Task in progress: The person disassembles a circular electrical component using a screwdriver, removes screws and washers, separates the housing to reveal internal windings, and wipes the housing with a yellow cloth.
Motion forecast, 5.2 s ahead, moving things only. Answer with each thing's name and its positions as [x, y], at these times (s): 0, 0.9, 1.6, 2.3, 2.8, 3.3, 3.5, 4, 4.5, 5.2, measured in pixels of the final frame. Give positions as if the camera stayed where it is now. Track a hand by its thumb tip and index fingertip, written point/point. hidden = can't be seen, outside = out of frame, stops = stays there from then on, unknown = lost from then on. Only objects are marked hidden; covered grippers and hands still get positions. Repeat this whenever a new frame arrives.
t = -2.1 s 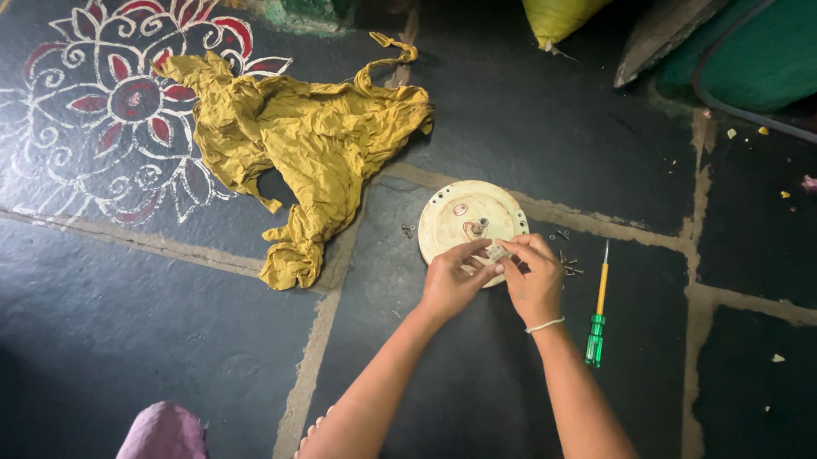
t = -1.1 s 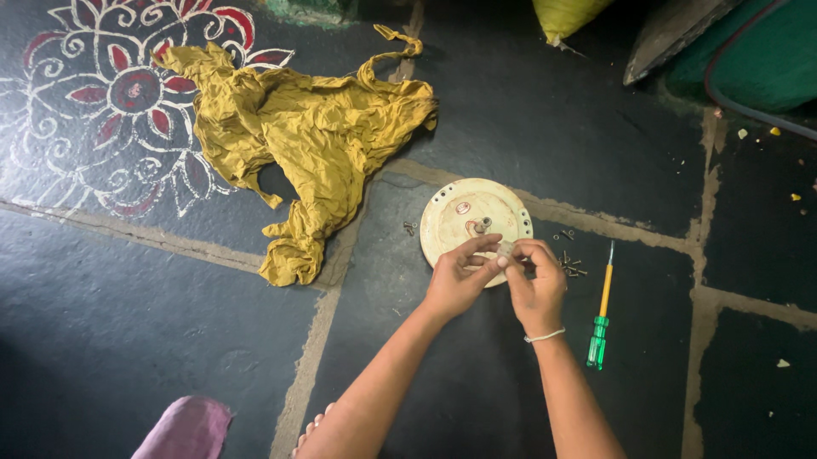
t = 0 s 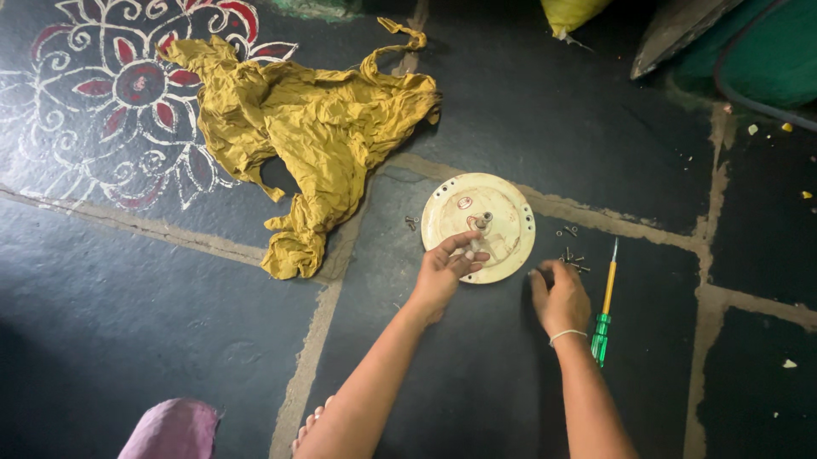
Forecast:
small grey metal bracket: [475, 247] [487, 253] [488, 231] [487, 229] [491, 227] [491, 227] [491, 229] [485, 230] [484, 225] [484, 216]
left hand: [473, 255]/[480, 235] [480, 269]/[479, 238] [486, 245]/[476, 237] [470, 248]/[463, 222] [466, 229]/[473, 220] [474, 224]/[473, 210] [473, 238]/[474, 218] [481, 242]/[473, 227] [478, 235]/[477, 213] [474, 221]/[474, 204]
right hand: [533, 270]/[542, 267] [502, 248]/[503, 243] [499, 230]/[497, 218] [498, 229]/[498, 219] [499, 231]/[499, 217] [496, 230]/[499, 220] [498, 231]/[498, 219] [495, 229]/[498, 220] [495, 227]/[496, 220] [493, 222]/[504, 203]

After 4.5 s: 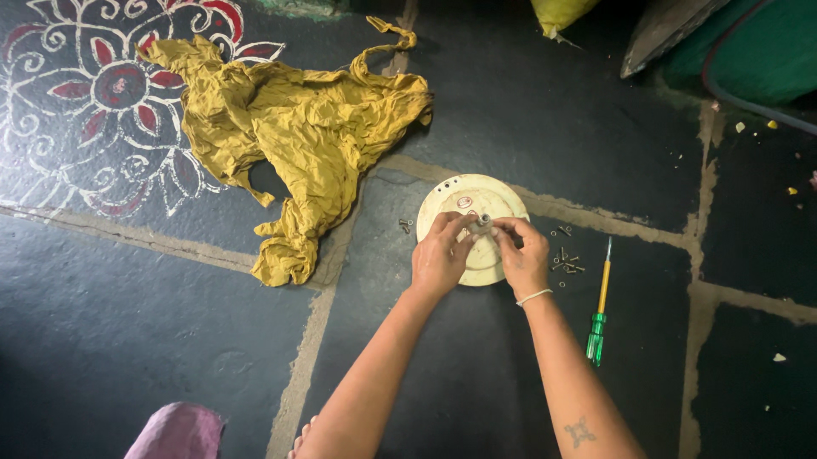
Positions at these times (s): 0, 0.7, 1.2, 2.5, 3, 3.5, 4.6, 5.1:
left hand: [475, 239]/[475, 217] [471, 224]/[471, 207] [470, 222]/[469, 205] [467, 235]/[469, 215] [471, 237]/[470, 216] [472, 233]/[468, 214] [476, 227]/[465, 212] [477, 226]/[468, 209]
right hand: [493, 230]/[493, 223] [490, 226]/[502, 206] [490, 220]/[493, 214] [497, 230]/[497, 222] [498, 227]/[499, 219] [493, 216]/[494, 210] [485, 209]/[488, 208] [543, 236]/[550, 228]

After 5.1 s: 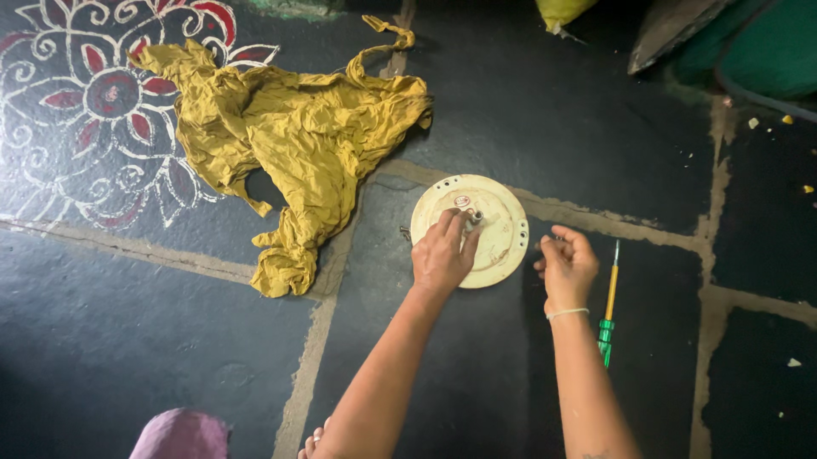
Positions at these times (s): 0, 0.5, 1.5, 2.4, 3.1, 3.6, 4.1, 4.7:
round cream fan motor housing: [470, 231] [465, 223] [459, 205] [465, 225] stops
small grey metal bracket: [470, 224] [455, 200] [445, 159] [461, 208] [464, 214] [468, 220] [472, 226] [473, 231]
left hand: [478, 231]/[467, 213] [463, 207]/[453, 193] [443, 165]/[451, 164] [469, 218]/[456, 204] [475, 231]/[461, 211] [474, 238]/[461, 214] [442, 279]/[388, 228] [430, 324]/[387, 243]
right hand: [545, 239]/[552, 230] [498, 243]/[482, 251] [480, 222]/[483, 232] [483, 278]/[483, 262] [481, 284]/[483, 263] [485, 284]/[489, 264] [518, 267]/[526, 249] [457, 245]/[475, 215]

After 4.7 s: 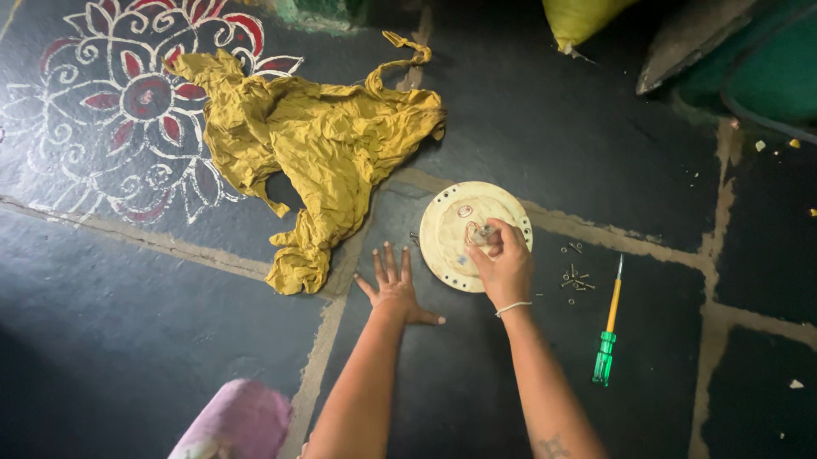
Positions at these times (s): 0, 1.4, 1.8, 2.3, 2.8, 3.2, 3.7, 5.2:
small grey metal bracket: [486, 237] [639, 302] [646, 310] stops
left hand: [442, 327]/[402, 248] [439, 311]/[401, 247] [420, 249]/[416, 234] [432, 227]/[421, 214] [459, 235]/[452, 216] [465, 239]/[470, 225] [462, 237]/[470, 236] [503, 217]/[485, 219]
right hand: [470, 250]/[489, 221] [621, 298]/[650, 287] [551, 272]/[555, 263] [508, 273]/[523, 253] [502, 277]/[523, 249] [477, 254]/[490, 226] [482, 253]/[485, 224] [484, 235]/[485, 226]

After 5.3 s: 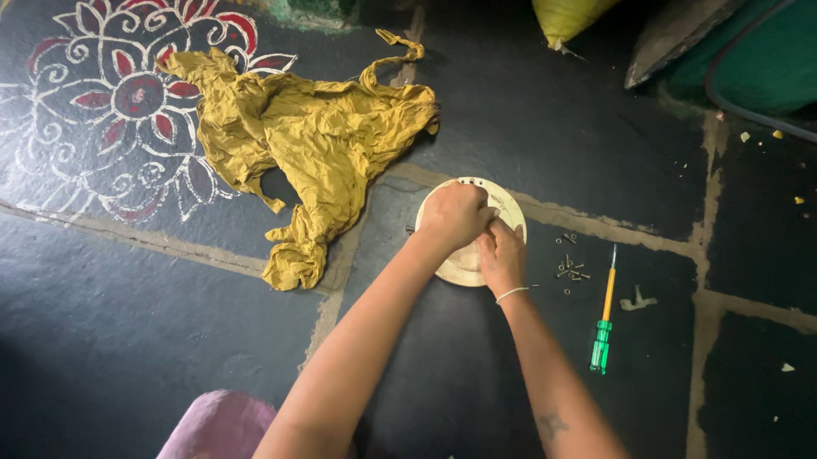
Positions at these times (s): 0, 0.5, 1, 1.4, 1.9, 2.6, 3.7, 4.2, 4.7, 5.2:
left hand: [494, 212]/[477, 214] [482, 206]/[476, 203] [488, 208]/[474, 207] [493, 207]/[477, 211] [491, 212]/[479, 214] [474, 234]/[476, 224] [480, 235]/[482, 220] [427, 211]/[422, 207] [448, 189]/[432, 199] [413, 227]/[416, 240]
right hand: [481, 231]/[482, 220] [480, 225]/[480, 215] [480, 228]/[482, 217] [479, 231]/[484, 222] [477, 230]/[485, 218] [477, 232]/[480, 217] [486, 227]/[477, 216] [536, 255]/[536, 246] [533, 252]/[529, 247] [529, 253]/[531, 243]

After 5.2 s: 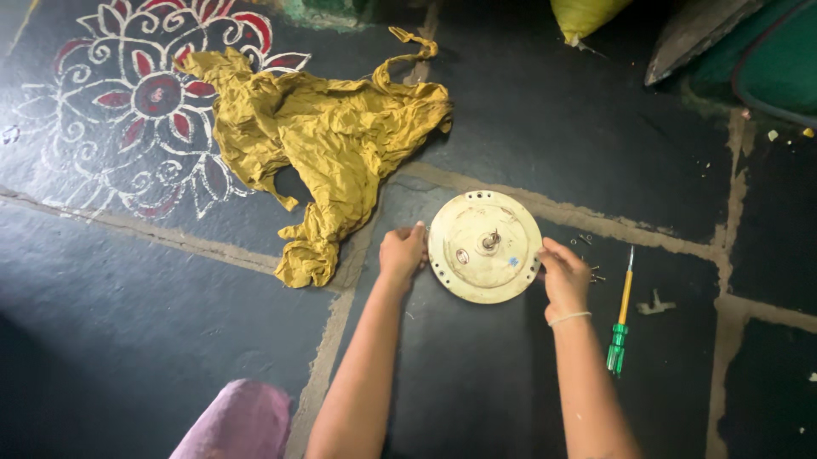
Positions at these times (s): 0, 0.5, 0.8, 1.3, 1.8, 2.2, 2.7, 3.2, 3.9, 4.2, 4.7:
round cream fan motor housing: [485, 246] [484, 244] [482, 243] [491, 214] [483, 213] [483, 213] [483, 213] [483, 213] [479, 217] [485, 212] [489, 218]
left hand: [421, 226]/[425, 239] [421, 250]/[430, 218] [423, 245]/[429, 237] [463, 299]/[465, 296] [537, 298]/[541, 282] [467, 301]/[430, 258] [474, 332]/[430, 258] [476, 328]/[432, 255] [419, 213]/[419, 216] [449, 200]/[445, 208] [441, 197]/[445, 201]
right hand: [540, 252]/[542, 242] [551, 272]/[552, 262] [509, 281]/[506, 284] [513, 253]/[505, 259] [592, 308]/[592, 302] [525, 292]/[590, 284] [560, 243]/[596, 224] [582, 222]/[596, 208] [527, 233]/[534, 224] [527, 227]/[525, 224] [547, 212]/[529, 205]

